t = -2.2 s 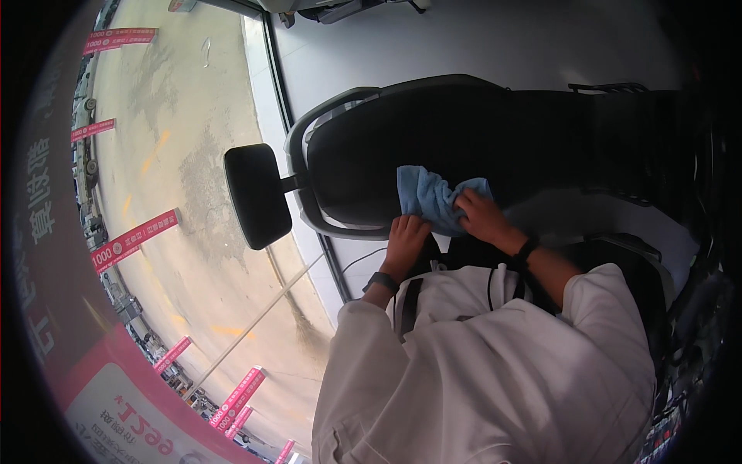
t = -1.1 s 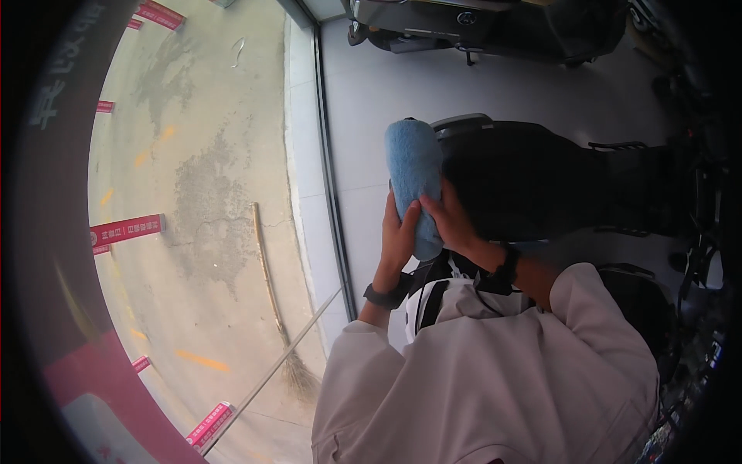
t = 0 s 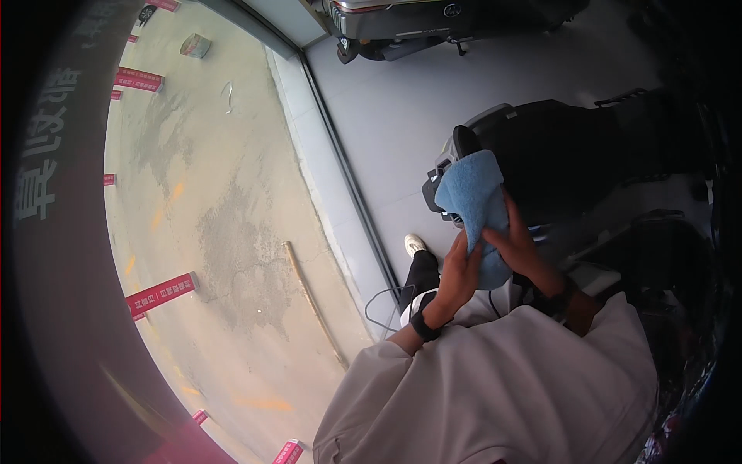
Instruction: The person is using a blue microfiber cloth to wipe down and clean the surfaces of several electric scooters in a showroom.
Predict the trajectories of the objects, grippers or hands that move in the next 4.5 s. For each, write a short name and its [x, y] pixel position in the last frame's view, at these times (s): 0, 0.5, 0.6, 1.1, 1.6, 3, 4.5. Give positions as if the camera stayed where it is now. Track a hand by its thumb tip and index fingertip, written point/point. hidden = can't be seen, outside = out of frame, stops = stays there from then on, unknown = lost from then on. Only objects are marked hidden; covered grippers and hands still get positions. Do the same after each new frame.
blue microfiber cloth: [479, 206] [483, 222] [481, 219] [475, 183] [356, 99] outside outside
left hand: [477, 245]/[474, 222] [479, 256]/[480, 252] [477, 255]/[475, 250] [427, 206]/[454, 178] [356, 93]/[395, 78] outside outside
right hand: [483, 230]/[499, 186] [500, 245]/[513, 213] [505, 241]/[511, 214] [491, 179]/[479, 168] [384, 88]/[388, 80] outside outside

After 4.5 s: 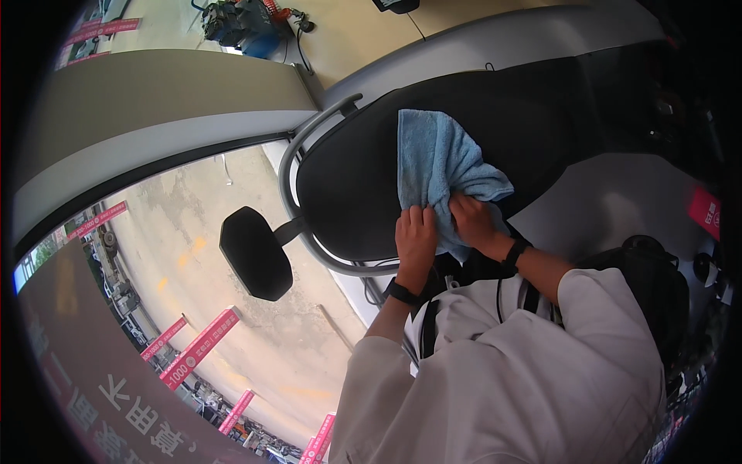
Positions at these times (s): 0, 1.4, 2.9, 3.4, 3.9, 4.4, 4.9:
blue microfiber cloth: [445, 172] [528, 133] [397, 214] [409, 223] [305, 272] [281, 241] [267, 244]
left hand: [431, 217]/[429, 210] [515, 162]/[522, 137] [367, 241]/[354, 229] [373, 236]/[357, 217] [273, 324]/[231, 315] [267, 255]/[274, 230] [280, 268]/[273, 256]
right hand: [452, 209]/[451, 204] [563, 142]/[568, 143] [419, 243]/[423, 230] [431, 236]/[440, 224] [318, 250]/[319, 227] [267, 260]/[286, 210] [287, 258]/[284, 229]

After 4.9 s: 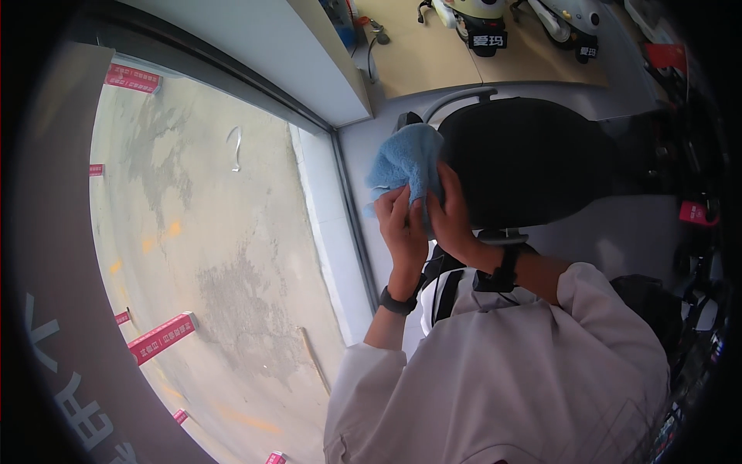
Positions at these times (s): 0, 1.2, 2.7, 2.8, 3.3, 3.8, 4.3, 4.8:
blue microfiber cloth: [408, 166] [405, 179] [646, 249] [650, 243] [706, 243] [698, 226] [713, 253] [704, 225]
left hand: [412, 198]/[407, 183] [389, 195]/[382, 174] [641, 249]/[661, 233] [641, 246]/[653, 240] [693, 214]/[698, 210] [689, 220]/[692, 215] [698, 245]/[707, 240] [695, 201]/[700, 196]
right hand: [430, 184]/[438, 154] [423, 180]/[418, 154] [643, 261]/[639, 254] [654, 259]/[653, 254] [710, 254]/[717, 253] [701, 234]/[708, 227] [717, 263]/[720, 260] [704, 231]/[710, 222]

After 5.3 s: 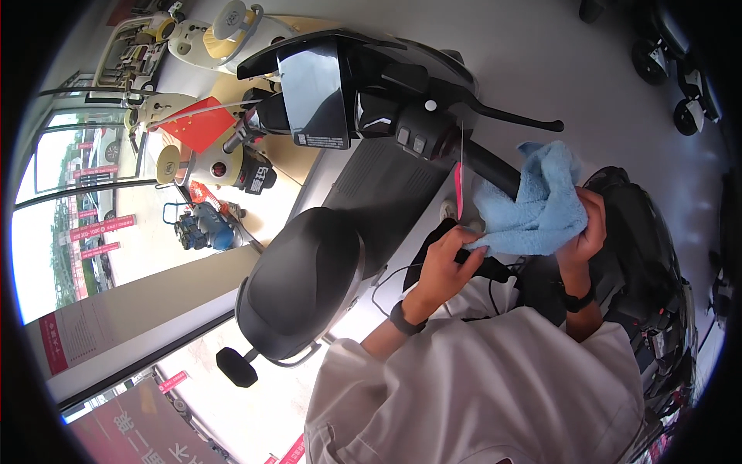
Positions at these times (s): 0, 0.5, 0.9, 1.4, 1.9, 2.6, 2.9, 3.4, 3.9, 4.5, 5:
blue microfiber cloth: [537, 209] [449, 298] [325, 183] [332, 107] [324, 97] [328, 108] [338, 126] [354, 246] [346, 323] [333, 438] [325, 450]
left hand: [481, 248]/[475, 235] [389, 301]/[368, 299] [284, 205]/[270, 189] [335, 123]/[318, 106] [316, 74]/[300, 56] [331, 116]/[318, 99] [341, 151]/[328, 139] [360, 250]/[353, 249] [351, 328]/[346, 330] outside outside
right hand: [562, 205]/[568, 191] [491, 307]/[504, 293] [392, 161]/[384, 136] [342, 111]/[337, 89] [330, 67]/[324, 48] [339, 112]/[333, 89] [353, 144]/[340, 128] [361, 237]/[354, 228] [345, 315]/[338, 310] [322, 424]/[315, 426] [314, 439]/[310, 444]

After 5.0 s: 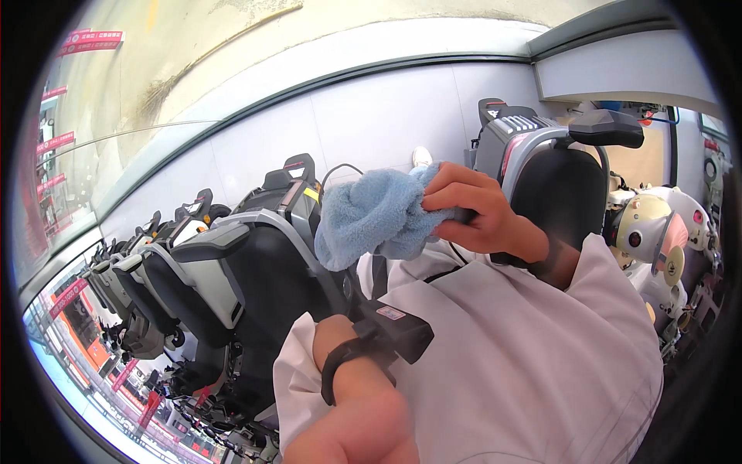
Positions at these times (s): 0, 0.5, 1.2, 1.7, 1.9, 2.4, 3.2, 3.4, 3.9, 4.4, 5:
blue microfiber cloth: [376, 215] [272, 160] [184, 92] [145, 116] [133, 124] [105, 181] [133, 266] [134, 265] [133, 266] [141, 261] [142, 262]
left hand: outside [159, 395]/[138, 385] [171, 104]/[161, 98] [125, 122]/[117, 120] [108, 135]/[103, 132] [119, 200]/[112, 201] [135, 258]/[142, 273] [138, 250]/[144, 266] [129, 257]/[129, 265] [145, 254]/[146, 260] [148, 260]/[150, 263]
right hand: [432, 232]/[426, 212] [326, 156]/[300, 137] [218, 76]/[189, 75] [167, 93]/[154, 99] [154, 106]/[150, 111] [99, 164]/[100, 167] [130, 266]/[132, 270] [135, 266]/[137, 267] [128, 261]/[128, 262] [137, 258]/[136, 261] [133, 258]/[137, 263]

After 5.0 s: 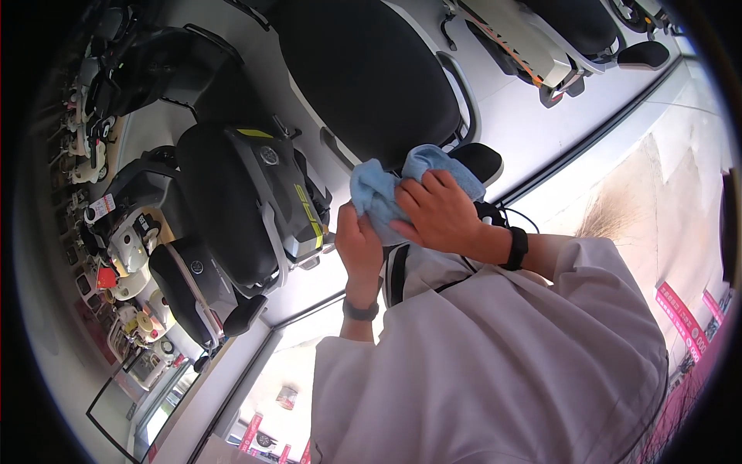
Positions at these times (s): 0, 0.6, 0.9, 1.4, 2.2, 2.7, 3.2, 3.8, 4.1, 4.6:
blue microfiber cloth: [400, 189] [441, 169] [398, 189] [403, 183] [506, 214] [652, 112] [656, 67] [640, 59] [630, 59] [627, 64]
left hand: [369, 212]/[369, 200] [445, 183]/[444, 166] [353, 222]/[354, 211] [399, 206]/[394, 189] [494, 269]/[482, 233] [591, 164]/[583, 122] [637, 59]/[625, 31] [635, 93]/[636, 65] [621, 96]/[626, 79] [630, 94]/[618, 78]
right hand: [400, 220]/[411, 188] [462, 202]/[472, 150] [400, 238]/[388, 203] [457, 213]/[444, 166] [532, 196]/[517, 158] [685, 107]/[682, 83] [671, 66]/[675, 59] [646, 69]/[638, 50] [643, 89]/[633, 51] [635, 90]/[628, 59]

